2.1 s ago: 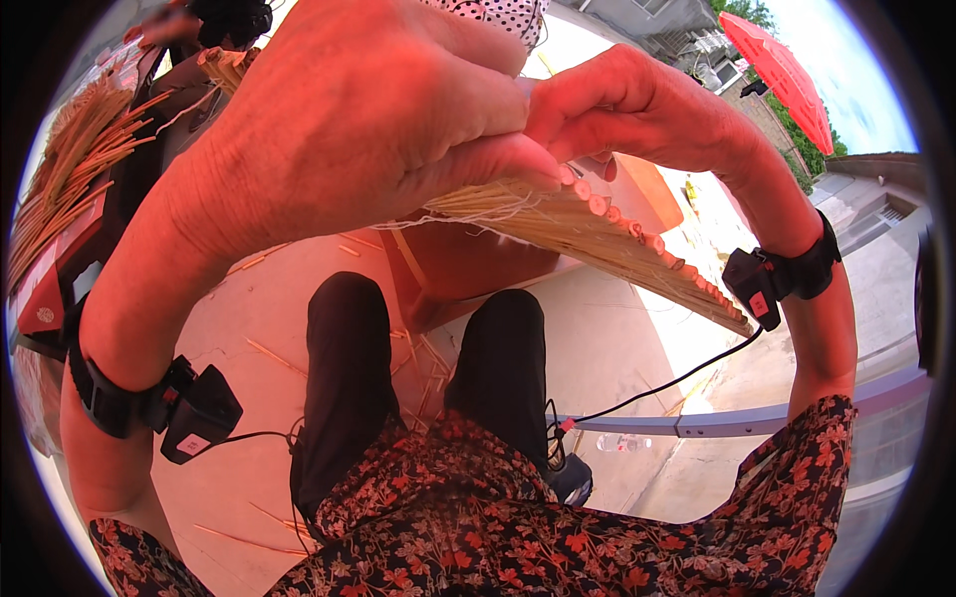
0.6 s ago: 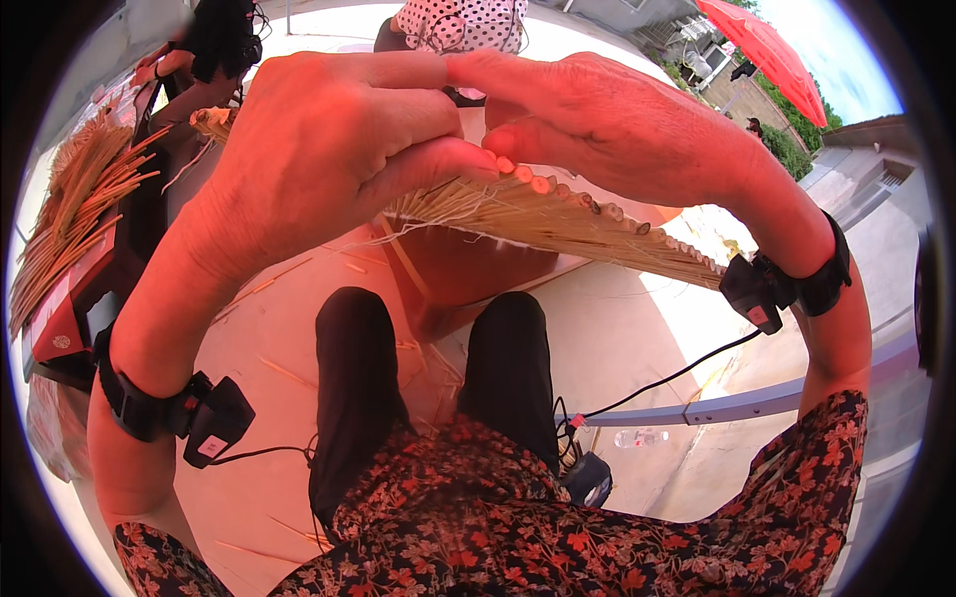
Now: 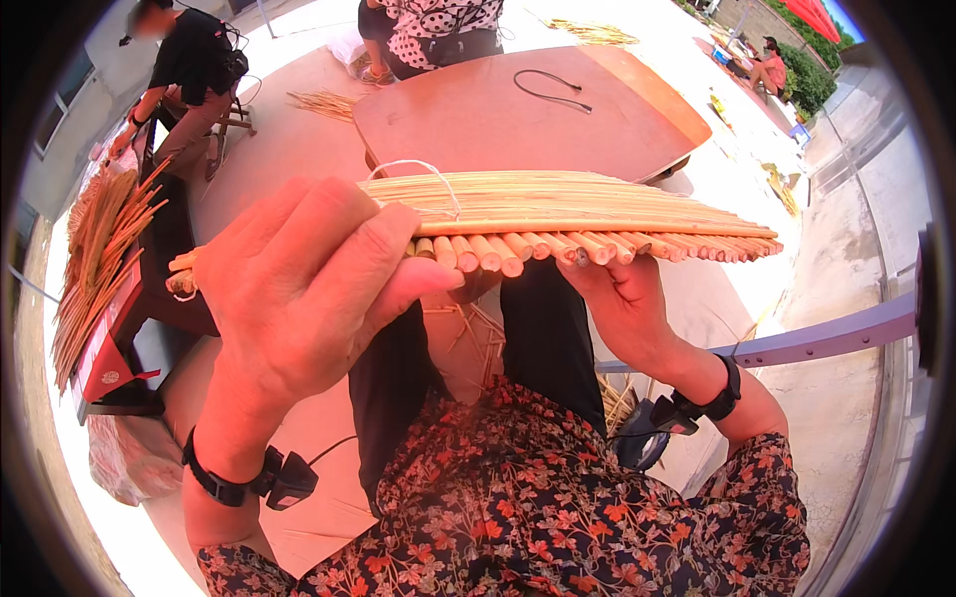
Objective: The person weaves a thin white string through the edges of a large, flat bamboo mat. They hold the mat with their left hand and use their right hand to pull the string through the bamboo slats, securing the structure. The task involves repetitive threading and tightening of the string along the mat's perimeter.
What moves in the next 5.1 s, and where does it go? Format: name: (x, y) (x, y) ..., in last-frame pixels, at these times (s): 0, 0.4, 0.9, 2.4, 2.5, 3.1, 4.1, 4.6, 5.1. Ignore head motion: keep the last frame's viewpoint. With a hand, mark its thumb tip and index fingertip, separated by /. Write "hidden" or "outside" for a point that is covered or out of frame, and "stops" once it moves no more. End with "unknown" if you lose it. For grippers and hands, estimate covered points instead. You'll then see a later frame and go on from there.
flat bamboo mat: (500, 212) (506, 231) (525, 253) (519, 245) stops
thin white string: (426, 172) (429, 265) (407, 257) (446, 293) (432, 299) (458, 315) (394, 238) (399, 271) (409, 264)
left hand: (444, 270)/(408, 210) (461, 335)/(455, 309) (465, 328)/(468, 312) (432, 259)/(427, 250) (412, 271)/(404, 266) (483, 249)/(476, 245) (249, 135)/(237, 143) (348, 310)/(353, 288) (442, 320)/(433, 328)
right hand: (562, 260)/(549, 249) (539, 324)/(529, 307) (530, 386)/(519, 382) (486, 293)/(482, 283) (494, 293)/(486, 286) (484, 294)/(480, 292) (504, 281)/(493, 260) (500, 285)/(488, 263) (492, 305)/(484, 287)

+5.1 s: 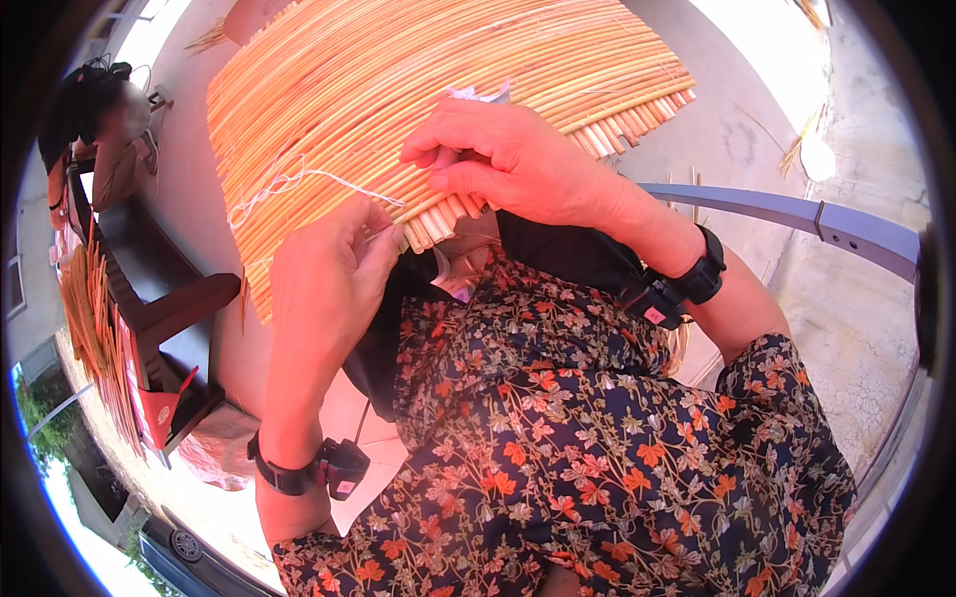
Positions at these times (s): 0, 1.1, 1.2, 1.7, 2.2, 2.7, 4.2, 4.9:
flat bamboo mat: (433, 90) (413, 97) (413, 97) (413, 97) (423, 96) (424, 95) (433, 81) (434, 84)
thin white string: (306, 176) (303, 193) (313, 217) (328, 252) (310, 179) (310, 177) (311, 166) (298, 181)
left hand: (380, 225)/(375, 237) (342, 255)/(352, 270) (366, 270)/(373, 275) (389, 307)/(370, 283) (393, 243)/(387, 196) (400, 256)/(381, 208) (427, 232)/(407, 192) (404, 194)/(394, 186)
right hand: (438, 181)/(416, 161) (465, 213)/(446, 197) (460, 252)/(440, 238) (468, 347)/(470, 349) (478, 364)/(489, 362) (478, 349)/(484, 349) (479, 335)/(484, 339) (484, 352)/(484, 343)

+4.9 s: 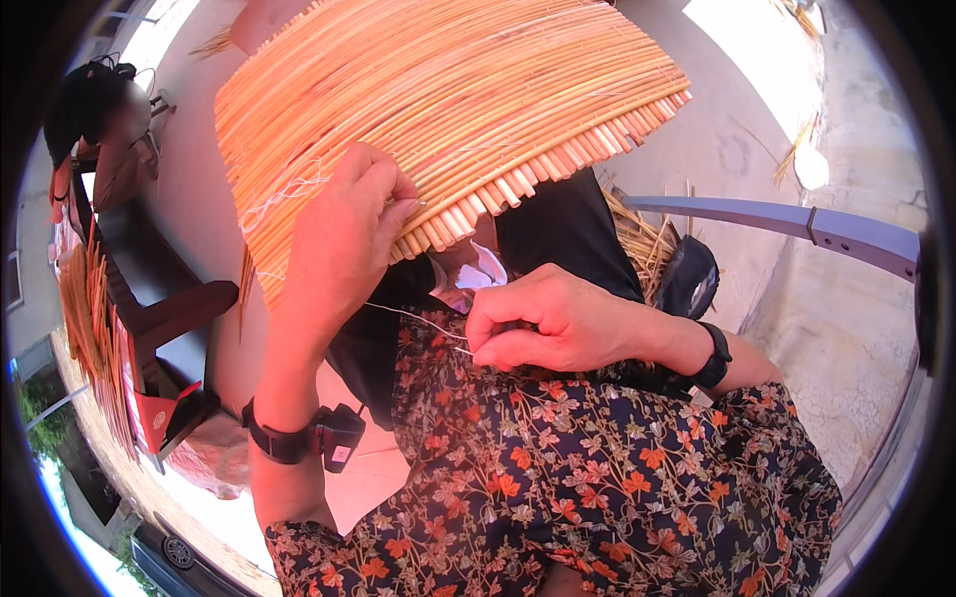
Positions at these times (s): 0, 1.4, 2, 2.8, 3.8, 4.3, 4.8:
thin white string: (306, 187) (295, 210) (288, 207) (297, 178) (479, 309) (450, 342) (383, 361)
left hand: (409, 204)/(399, 195) (422, 193)/(416, 200) (413, 197)/(412, 192) (391, 138)/(391, 134) (311, 499)/(319, 504) (323, 343)/(334, 344) (437, 273)/(452, 279)
right hand: (484, 360)/(485, 352) (472, 348)/(471, 337) (463, 167)/(469, 161) (446, 151)/(454, 163) (647, 232)/(650, 237) (524, 277)/(518, 270) (472, 277)/(463, 268)

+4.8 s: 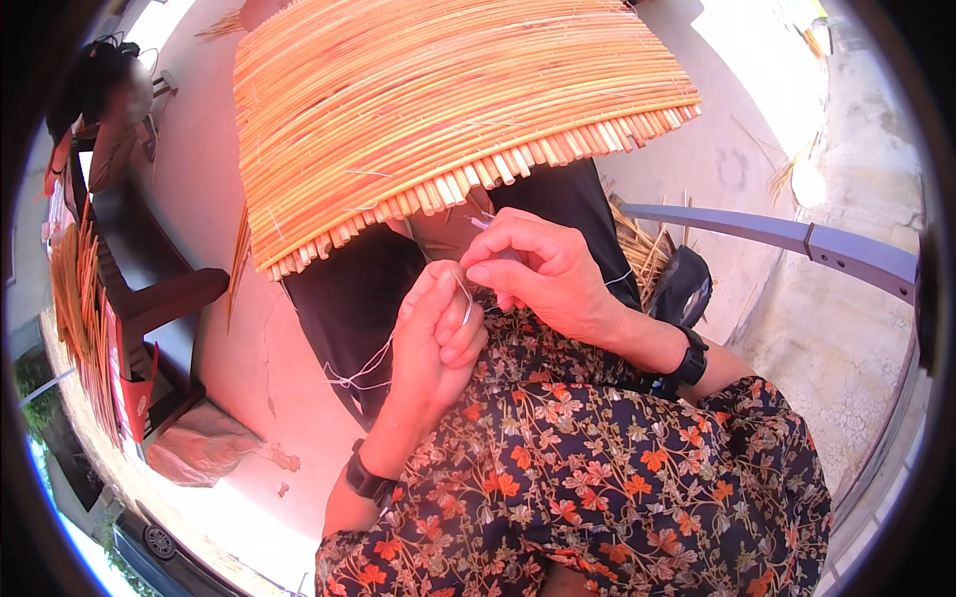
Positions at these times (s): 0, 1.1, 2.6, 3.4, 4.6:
thin white string: (381, 355) (464, 310) (438, 329) (460, 309) (422, 337)
left hand: (439, 268)/(454, 274) (263, 418)/(264, 424) (419, 304)/(419, 301) (447, 310)/(449, 305) (108, 69)/(120, 53)
right hand: (476, 273)/(467, 264) (709, 183)/(703, 187) (446, 302)/(421, 281) (469, 322)/(449, 294) (491, 312)/(492, 310)

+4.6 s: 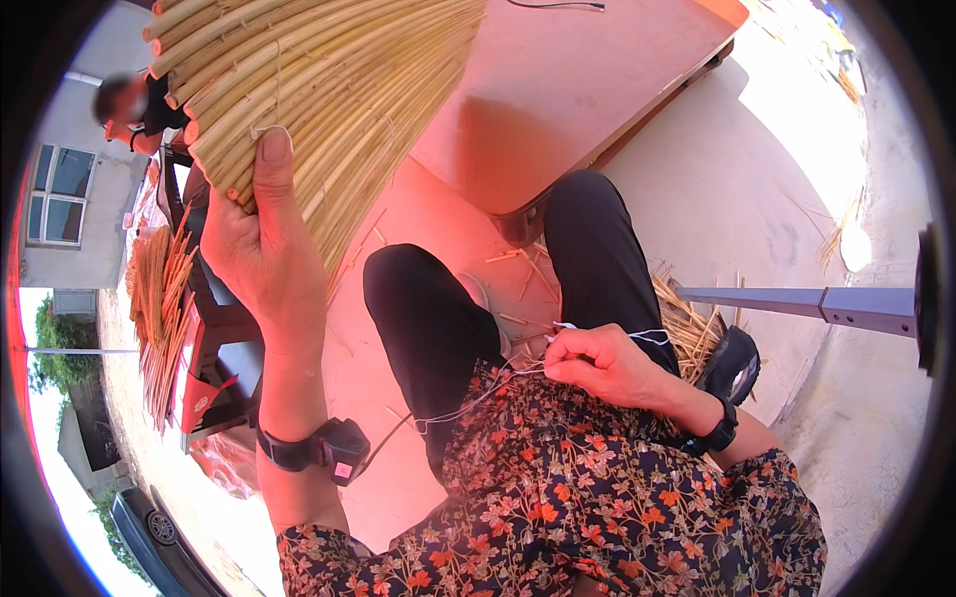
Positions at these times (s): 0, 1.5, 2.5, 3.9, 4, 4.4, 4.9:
flat bamboo mat: (321, 82) (505, 210) (494, 208) (489, 207) stops
thin white string: (493, 388) (481, 376) (454, 365) stops
left hand: (281, 130)/(280, 115) (440, 275)/(437, 263) (456, 268)/(454, 264) (477, 280)/(477, 266) (477, 279)/(477, 266) (477, 274)/(473, 267) (471, 272)/(471, 268)
right hand: (552, 373)/(553, 372) (548, 342)/(546, 342) (476, 275)/(477, 274) (496, 270)/(499, 268) (494, 271)/(502, 269) (499, 267)/(499, 259) (503, 275)/(497, 269)

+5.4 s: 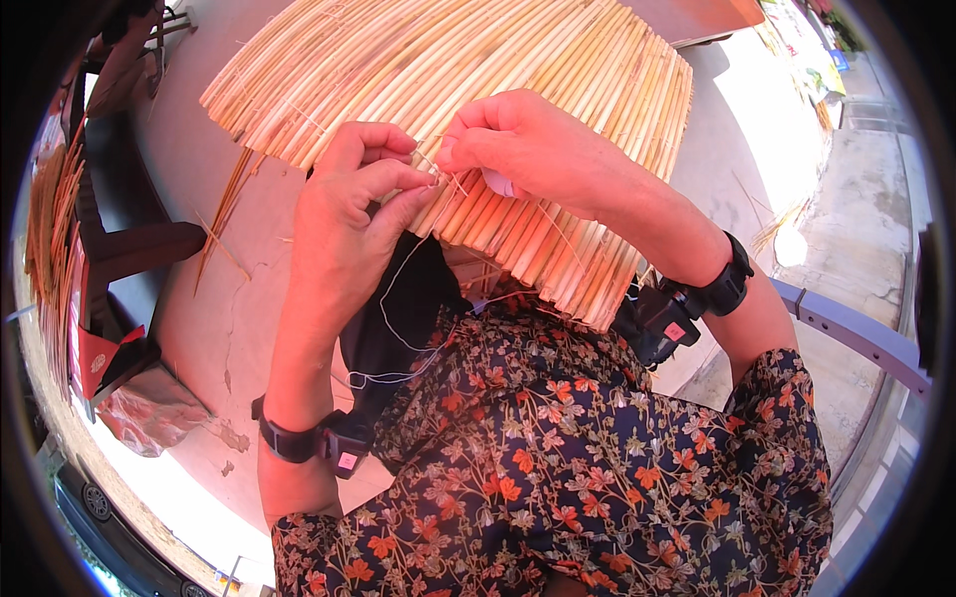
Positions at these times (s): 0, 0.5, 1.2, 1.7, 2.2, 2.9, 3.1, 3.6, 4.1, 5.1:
thin white string: (385, 306) (400, 300) (427, 305) (429, 305) (433, 307) stops
left hand: (427, 192)/(420, 180) (418, 180)/(416, 175) (419, 183)/(415, 176) (420, 180)/(416, 174) (430, 196)/(418, 187) (420, 181)/(411, 178) (419, 182)/(410, 179) (416, 180)/(414, 175) stops
right hand: (440, 155)/(450, 170) (493, 212)/(493, 201) (496, 163)/(505, 144) (466, 215)/(473, 209) (429, 164)/(437, 159) (441, 164)/(452, 160) (441, 163)/(452, 159) (457, 184)/(461, 177) (466, 190)/(439, 177) (466, 192)/(432, 179)

